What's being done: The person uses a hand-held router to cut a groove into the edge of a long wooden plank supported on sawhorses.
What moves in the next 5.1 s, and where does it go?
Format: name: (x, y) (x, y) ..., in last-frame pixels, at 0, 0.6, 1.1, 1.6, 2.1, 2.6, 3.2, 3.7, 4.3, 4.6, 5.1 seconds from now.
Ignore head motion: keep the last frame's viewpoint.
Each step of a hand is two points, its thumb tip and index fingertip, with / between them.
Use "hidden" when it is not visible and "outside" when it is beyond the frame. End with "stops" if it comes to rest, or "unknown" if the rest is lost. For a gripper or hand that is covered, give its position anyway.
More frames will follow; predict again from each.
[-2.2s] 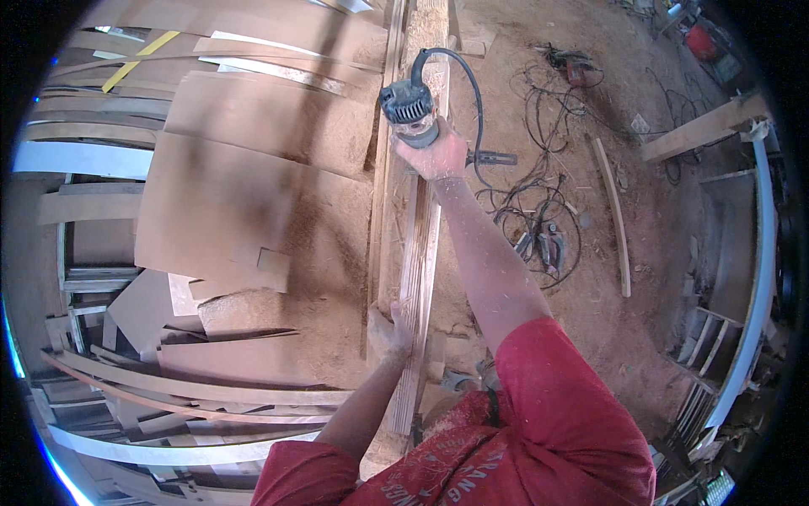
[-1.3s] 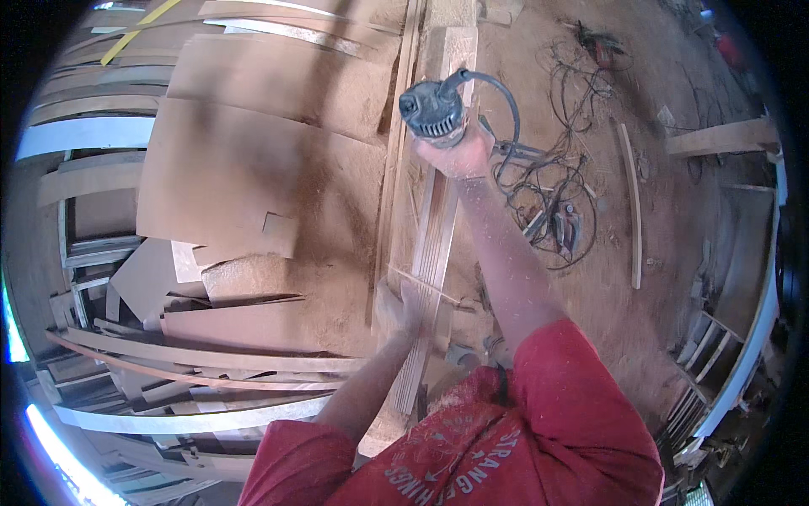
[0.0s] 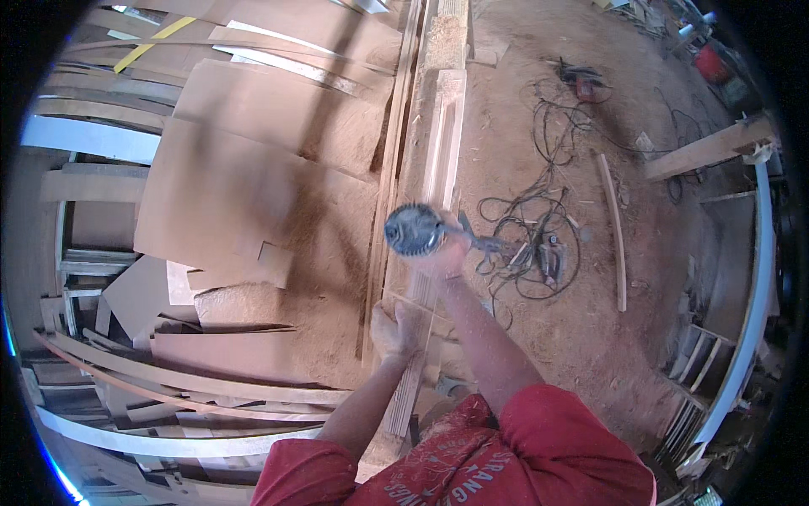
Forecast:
hand-held electric router: (417, 233) (439, 138) (448, 82) (423, 183) (418, 210) (419, 234) (418, 220) (410, 247) (417, 208) (407, 258) (404, 286)
long grooved wooden plank: (427, 259) (433, 242) (435, 242) (430, 274) (420, 296) (419, 306) (418, 305) (416, 307) (419, 299) (413, 326) (412, 336)
left hand: (400, 303)/(381, 303) (401, 307)/(381, 305) (403, 309)/(385, 305) (412, 310)/(397, 284) (397, 361)/(369, 349) stops
right hand: (397, 235)/(425, 210) (413, 154)/(441, 133) (420, 105)/(447, 95) (402, 208)/(432, 192) (394, 243)/(425, 235) (398, 257)/(425, 241) (396, 249)/(427, 239) (390, 262)/(420, 243) (393, 236)/(425, 222) (387, 283)/(415, 275) (382, 307)/(411, 288)

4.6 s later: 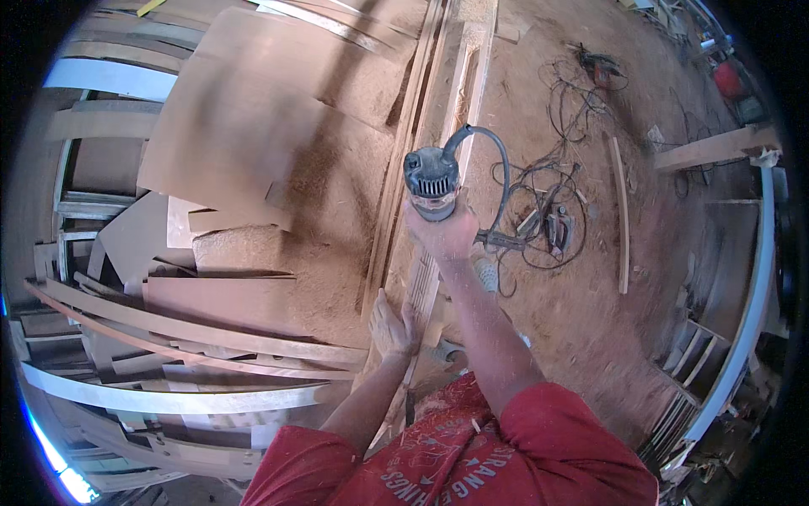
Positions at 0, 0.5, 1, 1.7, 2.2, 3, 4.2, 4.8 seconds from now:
hand-held electric router: (431, 181) (425, 210) (430, 197) (428, 204) (436, 183) (464, 66) (465, 42) (471, 40)
long grooved wooden plank: (425, 266) (423, 276) (426, 263) (425, 273) (429, 254) (442, 217) (447, 194) (450, 189)
right hand: (409, 204)/(437, 201) (401, 230)/(432, 215) (406, 210)/(439, 183) (405, 224)/(436, 208) (410, 194)/(441, 169) (438, 82)/(461, 74) (440, 57)/(463, 45) (442, 52)/(464, 45)

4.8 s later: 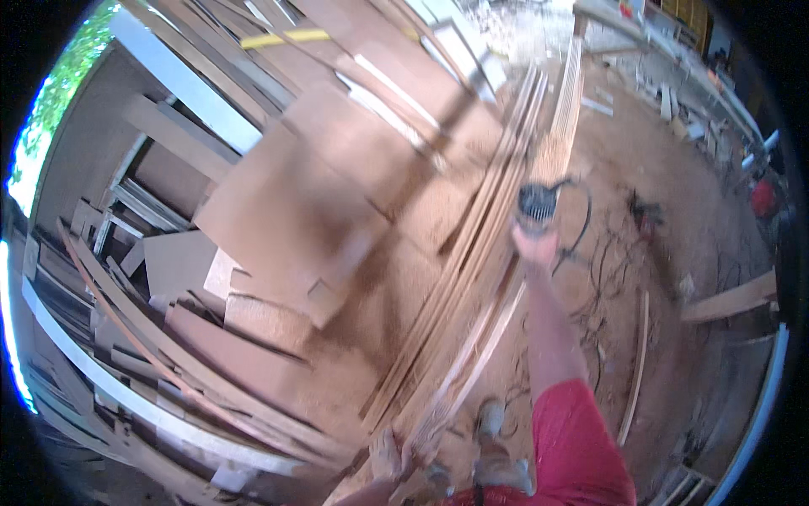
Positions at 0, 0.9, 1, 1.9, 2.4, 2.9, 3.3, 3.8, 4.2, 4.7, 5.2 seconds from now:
hand-held electric router: (536, 207) (473, 344) (470, 353) (457, 371) (436, 401) (454, 367) (440, 381) (428, 397) (441, 370) (433, 376) (427, 399)
long grooved wooden plank: (480, 344) (438, 423) (431, 426) (423, 440) (435, 412) (427, 432) (422, 437) (427, 433) (428, 432) (423, 438) (422, 443)
left hand: (410, 445)/(387, 426) (419, 427)/(401, 409) (413, 429)/(401, 410) (404, 448)/(385, 429) (404, 441)/(386, 424) stops
right hand: (507, 218)/(529, 210) (445, 364)/(473, 358) (435, 372)/(464, 366) (428, 388)/(457, 379) (412, 412)/(441, 404) (429, 379)/(459, 371) (416, 399)/(443, 395) (414, 405)/(441, 400) (425, 383)/(454, 374) (414, 389)/(442, 385) (411, 403)/(445, 394)

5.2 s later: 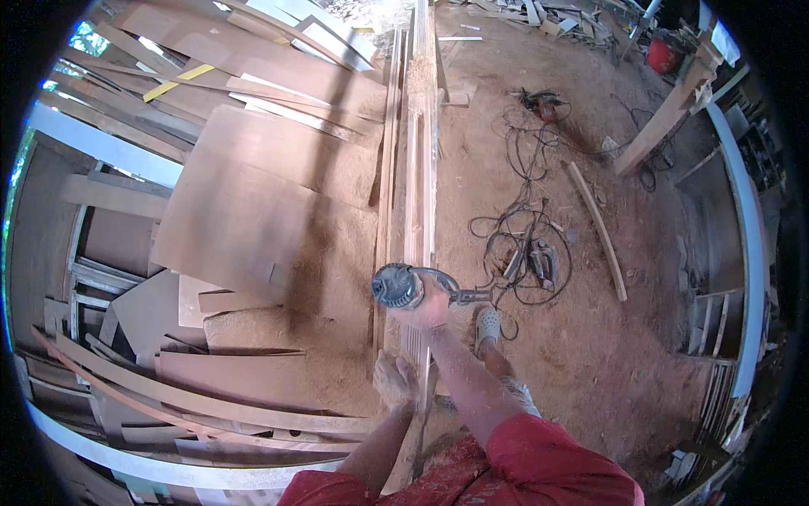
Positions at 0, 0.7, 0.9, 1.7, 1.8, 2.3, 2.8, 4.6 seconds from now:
hand-held electric router: (398, 287) (405, 209) (410, 184) (398, 157) (395, 175) (494, 297) (452, 337) (405, 299)
long grooved wooden plank: (415, 329) (414, 304) (414, 287) (414, 274) (410, 279) (412, 258) (417, 272) (419, 267)
left hand: (402, 359)/(380, 352) (402, 360)/(380, 352) (404, 362)/(382, 354) (406, 365)/(383, 357) (407, 361)/(383, 352) (437, 366)/(407, 341) (380, 368)/(362, 356) (413, 268)/(420, 224)
right hand: (387, 299)/(411, 273) (391, 223)/(412, 208) (395, 200)/(416, 186) (388, 180)/(407, 166) (386, 199)/(408, 186) (459, 317)/(474, 303) (421, 357)/(438, 342) (389, 325)/(417, 306)

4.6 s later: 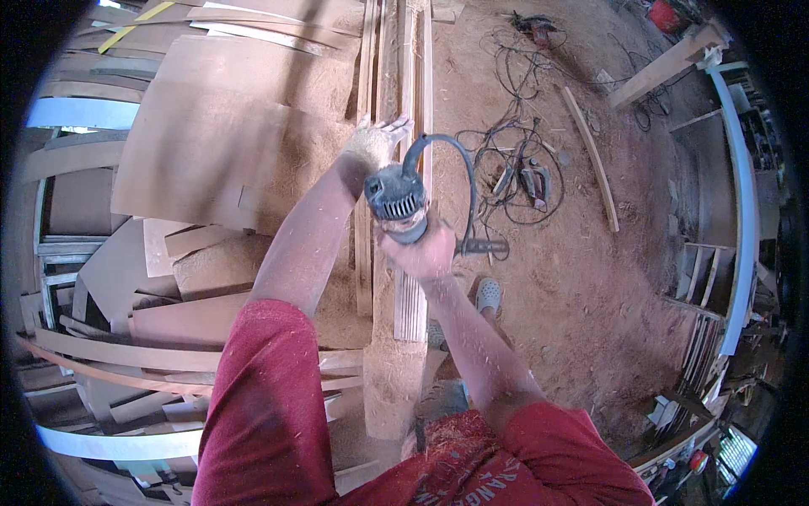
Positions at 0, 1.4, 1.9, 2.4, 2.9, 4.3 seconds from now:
hand-held electric router: (398, 202) (394, 253) (399, 198) (391, 257) (376, 188) (393, 291)
left hand: (403, 171)/(411, 121) (403, 181)/(407, 125) (405, 161)/(408, 127) (401, 177)/(407, 125) (394, 153)/(400, 126) (431, 136)/(404, 97)
right hand: (380, 234)/(412, 212) (375, 265)/(404, 226) (378, 234)/(409, 207) (376, 262)/(404, 228) (374, 207)/(405, 178) (375, 299)/(406, 261)

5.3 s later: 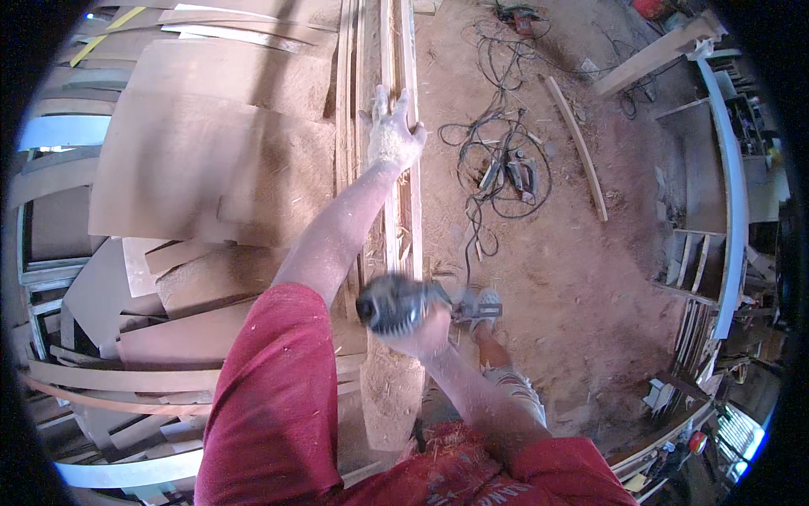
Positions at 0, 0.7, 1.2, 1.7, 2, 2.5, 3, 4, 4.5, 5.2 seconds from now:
hand-held electric router: (393, 305) (388, 299) (384, 308) (374, 344) (367, 317) (469, 315) (391, 336) (393, 295) (390, 307) (391, 233)
long grooved wooden plank: (403, 183) (398, 188) (398, 185) (387, 198) (387, 188) (395, 180) (395, 172) (398, 162) (399, 159) (402, 149)
left hand: (418, 125)/(400, 89) (414, 126)/(396, 91) (417, 123)/(400, 89) (414, 122)/(397, 85) (412, 113)/(396, 79) (413, 108)/(397, 76) (417, 98)/(400, 66) stops
right hand: (370, 320)/(392, 282) (371, 321)/(396, 283) (374, 296)/(396, 264) (364, 345)/(392, 309) (363, 319)/(392, 277) (422, 338)/(444, 295) (379, 324)/(399, 298) (384, 274)/(397, 248) (381, 292)/(394, 267) (371, 238)/(396, 204)

